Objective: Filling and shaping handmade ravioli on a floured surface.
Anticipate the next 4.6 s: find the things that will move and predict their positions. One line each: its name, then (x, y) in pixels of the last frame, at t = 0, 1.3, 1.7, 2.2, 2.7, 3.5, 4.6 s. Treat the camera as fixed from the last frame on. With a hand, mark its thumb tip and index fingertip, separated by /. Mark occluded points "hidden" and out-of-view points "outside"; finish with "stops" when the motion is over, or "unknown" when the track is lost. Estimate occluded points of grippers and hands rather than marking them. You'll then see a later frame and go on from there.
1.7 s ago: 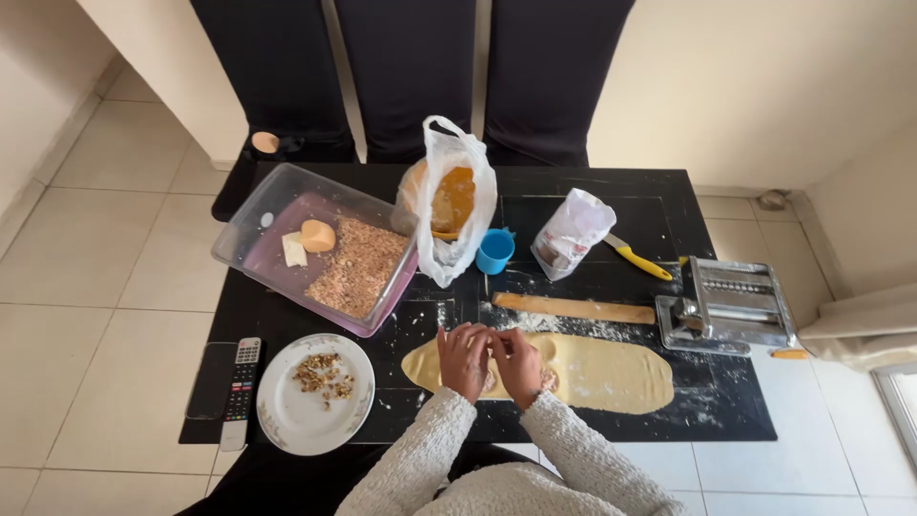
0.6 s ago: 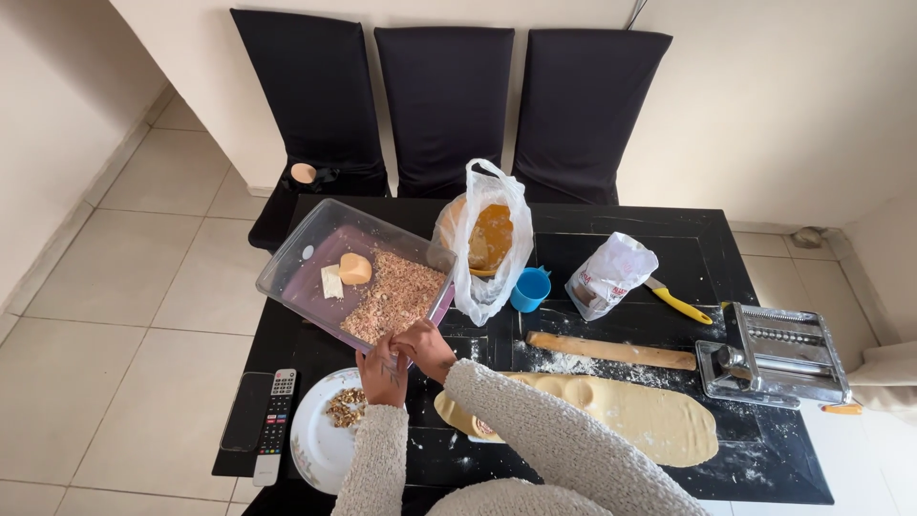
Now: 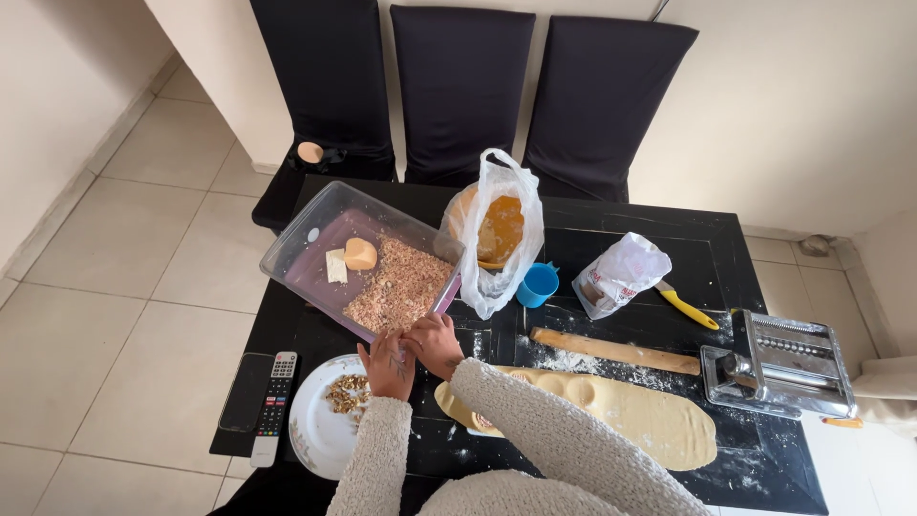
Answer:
pinch of chopped nuts: hidden hidden hidden (373, 394) (380, 393) (427, 386) (569, 399)
left hand: (412, 349)/(401, 330) (384, 423)/(370, 407) (385, 408)/(367, 389) (381, 396)/(372, 391) (389, 392)/(380, 388) (437, 380)/(433, 376) (575, 405)/(573, 398)
right hand: (404, 344)/(403, 341) (437, 387)/(429, 380) (445, 389)/(439, 382) (449, 384)/(443, 377) (454, 388)/(449, 382) (465, 387)/(460, 375) (579, 408)/(579, 393)

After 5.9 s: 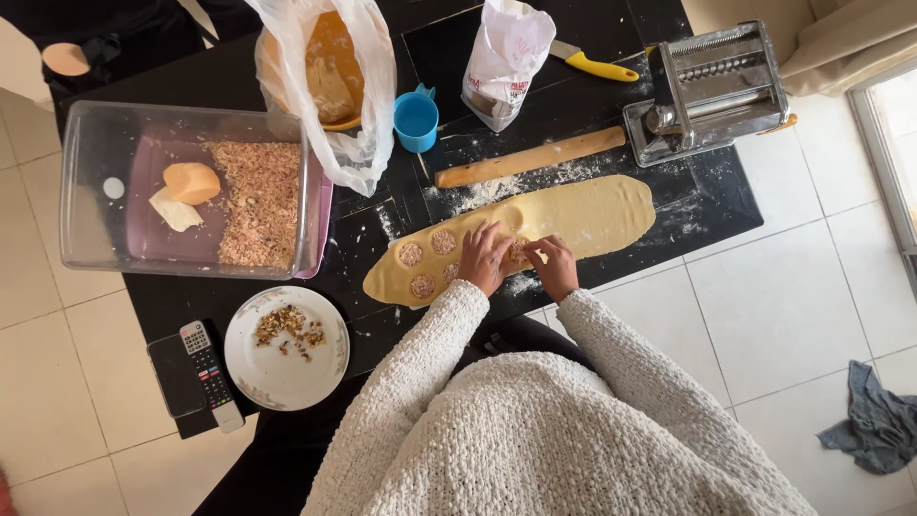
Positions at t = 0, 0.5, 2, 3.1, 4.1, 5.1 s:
right hand: (527, 252)/(527, 247) (525, 249)/(523, 244) (526, 254)/(518, 237) (524, 259)/(516, 244) (526, 258)/(517, 235) (522, 272)/(521, 237)

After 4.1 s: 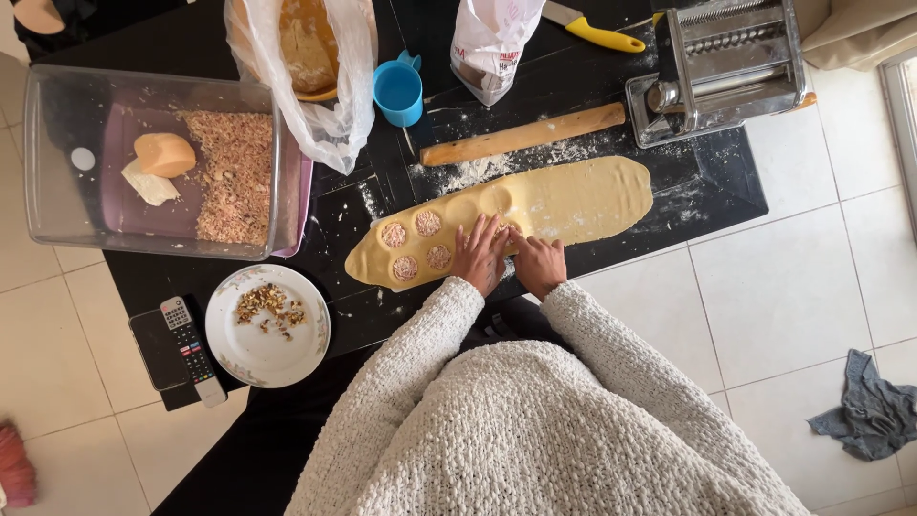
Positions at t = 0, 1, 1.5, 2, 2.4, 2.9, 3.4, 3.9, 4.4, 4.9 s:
left hand: (501, 254)/(505, 230) (513, 267)/(508, 226) (491, 264)/(498, 224) (490, 267)/(497, 233) (489, 267)/(496, 236) (489, 263)/(495, 232) (486, 262)/(490, 234) (491, 268)/(497, 254) (498, 262)/(502, 250) (495, 260)/(500, 235)
right hand: (519, 253)/(512, 228) (515, 267)/(515, 231) (527, 257)/(521, 234) (516, 262)/(502, 239) (518, 260)/(508, 242) (516, 260)/(512, 242) (510, 256)/(514, 248) (517, 245)/(519, 239) (516, 251)/(510, 228) (512, 255)/(511, 233)

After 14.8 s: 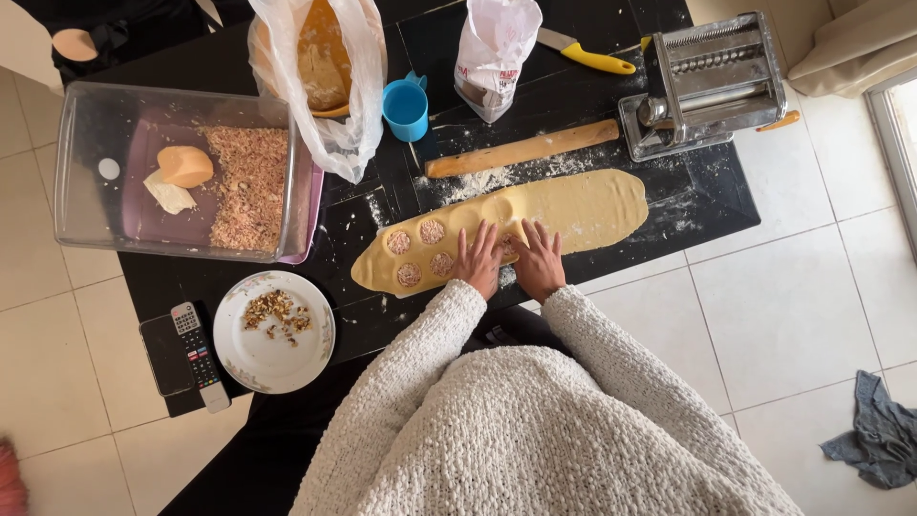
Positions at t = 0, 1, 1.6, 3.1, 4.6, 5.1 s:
left hand: (495, 261)/(496, 249) (497, 269)/(515, 245) (497, 268)/(507, 235) (415, 277)/(406, 261) (292, 280)/(257, 260) (284, 279)/(250, 265)
right hand: (521, 261)/(512, 239) (529, 260)/(515, 242) (530, 261)/(518, 243) (427, 267)/(425, 256) (335, 267)/(329, 255) (321, 273)/(315, 272)

